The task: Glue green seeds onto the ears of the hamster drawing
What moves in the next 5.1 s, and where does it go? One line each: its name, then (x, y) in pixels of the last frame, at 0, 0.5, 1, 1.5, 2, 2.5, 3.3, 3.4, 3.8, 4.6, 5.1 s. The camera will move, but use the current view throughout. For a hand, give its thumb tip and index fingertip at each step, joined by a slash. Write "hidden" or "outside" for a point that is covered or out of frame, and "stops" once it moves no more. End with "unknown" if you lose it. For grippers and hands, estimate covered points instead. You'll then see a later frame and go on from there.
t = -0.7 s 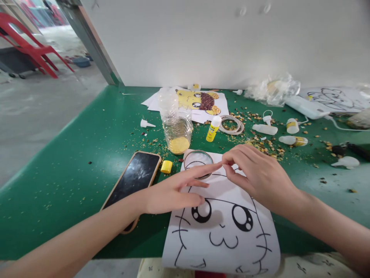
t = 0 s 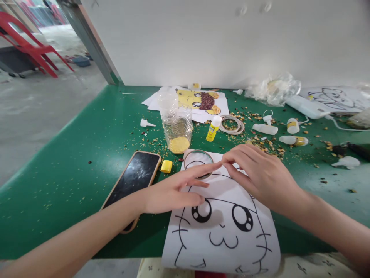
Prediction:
left hand: (205, 202)/(226, 165) (206, 203)/(224, 165) (204, 203)/(226, 166) (205, 203)/(224, 163) (203, 202)/(225, 164) (205, 202)/(226, 166) (190, 174)/(217, 162) (190, 173)/(218, 164) (186, 185)/(226, 169) (186, 189)/(230, 178) (188, 189)/(229, 178)
right hand: (230, 163)/(228, 167) (228, 165)/(228, 169) (231, 163)/(230, 167) (227, 165)/(227, 168) (231, 164)/(230, 169) (233, 162)/(232, 168) (241, 148)/(241, 150) (242, 149)/(243, 150) (229, 170)/(226, 180) (227, 178)/(231, 191) (227, 177)/(231, 191)

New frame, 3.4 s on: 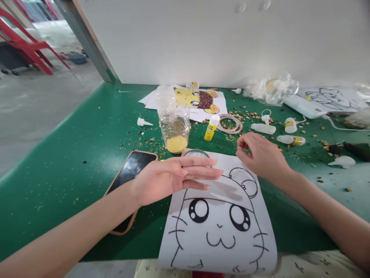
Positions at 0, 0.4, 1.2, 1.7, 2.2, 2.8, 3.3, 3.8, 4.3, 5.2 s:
left hand: (187, 173)/(215, 163) (182, 185)/(223, 169) (182, 190)/(227, 178) (184, 190)/(226, 178) (190, 196)/(228, 174) (205, 219)/(224, 168) (191, 183)/(217, 157) (182, 178)/(216, 163) (182, 189)/(225, 169) (182, 184)/(223, 172)
right hand: (240, 148)/(241, 150) (227, 170)/(224, 180) (225, 178)/(229, 191) (225, 177)/(228, 191) (224, 173)/(229, 187) (226, 162)/(232, 173) (227, 156)/(218, 163) (226, 162)/(222, 168) (222, 171)/(222, 171) (223, 169)/(224, 176)

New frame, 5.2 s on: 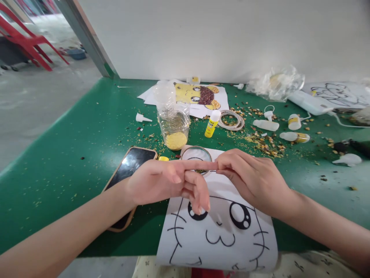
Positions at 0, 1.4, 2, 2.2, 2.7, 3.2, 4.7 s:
left hand: (179, 182)/(223, 169) (178, 187)/(223, 167) (178, 186)/(222, 167) (180, 188)/(224, 167) (182, 186)/(224, 169) (180, 185)/(223, 165) (179, 198)/(223, 157)
right hand: (223, 166)/(224, 174) (230, 163)/(224, 167) (227, 164)/(224, 164) (228, 166)/(223, 166) (230, 165)/(226, 167) (228, 167)/(222, 166) (231, 158)/(226, 159)

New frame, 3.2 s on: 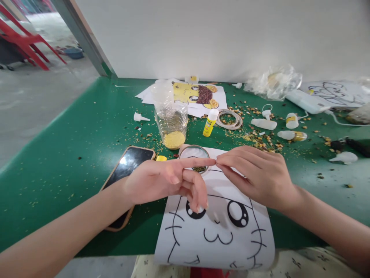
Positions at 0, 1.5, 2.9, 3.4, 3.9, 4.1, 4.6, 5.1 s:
left hand: (177, 184)/(220, 164) (176, 196)/(220, 155) (187, 206)/(223, 160) (185, 188)/(219, 163) (187, 178)/(214, 160) (181, 157)/(207, 161) (234, 142)/(233, 146) (224, 139)/(232, 135)
right hand: (225, 165)/(220, 164) (228, 157)/(223, 157) (235, 152)/(232, 159) (229, 146)/(223, 152) (242, 132)/(236, 135) (249, 127)/(240, 129) (248, 152)/(246, 160) (254, 141)/(251, 151)

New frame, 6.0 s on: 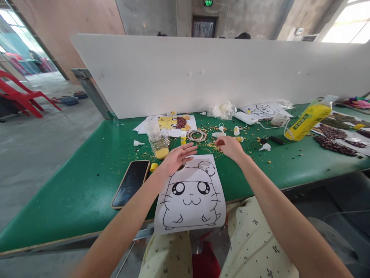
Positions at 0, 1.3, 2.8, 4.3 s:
right hand: (218, 146)/(216, 146) (194, 144)/(192, 143) (193, 146)/(193, 145) (196, 143)/(196, 146)

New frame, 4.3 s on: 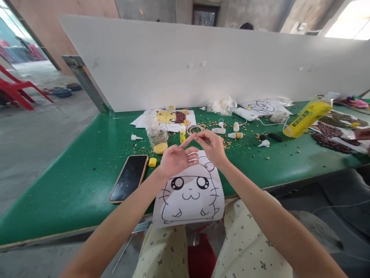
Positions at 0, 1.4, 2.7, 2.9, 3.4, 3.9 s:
left hand: (182, 149)/(196, 134) (180, 145)/(180, 147) (179, 147)/(189, 143) (181, 146)/(193, 140) (182, 148)/(199, 137) (186, 150)/(201, 138)
right hand: (196, 137)/(196, 141) (191, 145)/(187, 148) (199, 140)/(199, 143) (204, 138)/(203, 145) (202, 142)/(200, 142) (194, 142)/(193, 147)

